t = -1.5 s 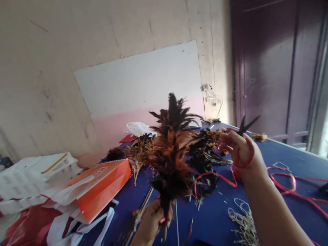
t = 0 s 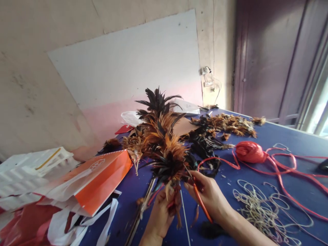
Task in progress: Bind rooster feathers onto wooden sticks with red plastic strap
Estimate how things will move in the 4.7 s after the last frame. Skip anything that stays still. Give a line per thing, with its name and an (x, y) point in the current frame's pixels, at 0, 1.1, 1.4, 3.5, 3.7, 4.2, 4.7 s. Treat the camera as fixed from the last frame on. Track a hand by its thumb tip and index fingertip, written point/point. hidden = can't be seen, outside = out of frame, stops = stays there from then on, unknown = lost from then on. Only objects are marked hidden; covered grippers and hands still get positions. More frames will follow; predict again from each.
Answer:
rooster feather duster: (164, 143) (162, 144) (168, 143) (204, 155) (190, 147) (152, 137) (167, 141)
red-handled scissors: (197, 191) (203, 189) (208, 186) hidden (234, 166) (193, 183) (198, 182)
left hand: (174, 188)/(179, 191) (170, 194)/(176, 195) (172, 202)/(179, 203) (185, 208)/(182, 221) (181, 199)/(180, 210) (170, 185)/(171, 192) (181, 189)/(181, 194)
right hand: (187, 185)/(186, 177) (189, 181)/(185, 179) (193, 175)/(187, 174) unknown

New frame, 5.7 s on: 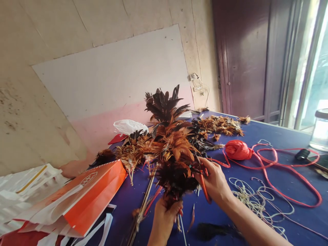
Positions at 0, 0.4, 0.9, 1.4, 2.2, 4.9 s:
rooster feather duster: (172, 147) (185, 146) (187, 148) (193, 149) (201, 151) hidden
red-handled scissors: (201, 176) (209, 174) (211, 167) (216, 163) (229, 160) (208, 176)
left hand: (182, 199)/(181, 206) (186, 202)/(183, 201) stops
right hand: (197, 171)/(194, 162) (208, 165)/(203, 153) (211, 162)/(208, 148) (215, 159)/(213, 146) (219, 152)/(222, 141) (196, 162)/(196, 158)

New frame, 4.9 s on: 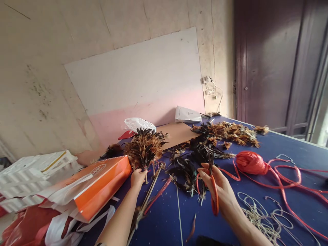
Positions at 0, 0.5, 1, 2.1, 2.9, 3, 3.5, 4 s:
red-handled scissors: (213, 186) (212, 185) (210, 185) (194, 201) (193, 201) (194, 201) (193, 201) (193, 205)
right hand: (201, 170)/(202, 165) (200, 172)/(200, 166) (199, 173)/(199, 167) (186, 192)/(188, 190) (189, 195)/(188, 184) (189, 195)/(188, 186) (188, 196)/(188, 189) (189, 197)/(190, 193)

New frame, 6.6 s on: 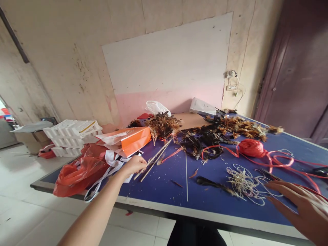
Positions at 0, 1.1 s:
wooden stick: (151, 161) (198, 149)
left hand: (146, 165)/(146, 166) (196, 161)/(197, 163)
right hand: (261, 197)/(259, 184) (198, 157)/(194, 159)

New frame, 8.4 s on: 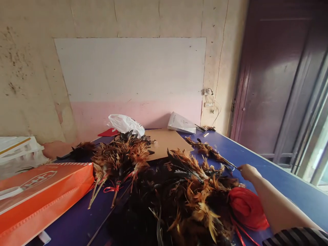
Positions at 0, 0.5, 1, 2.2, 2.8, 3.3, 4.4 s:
wooden stick: (225, 161) (249, 187) (288, 175) (150, 231) outside outside outside
red plastic strap: (247, 208) (247, 208) (247, 208) (247, 208) (247, 208) outside outside
pile of loose rooster feathers: (184, 198) (179, 213) (176, 211) (186, 225) stops
right hand: (239, 171)/(236, 170) (281, 197)/(261, 192) outside outside outside outside outside

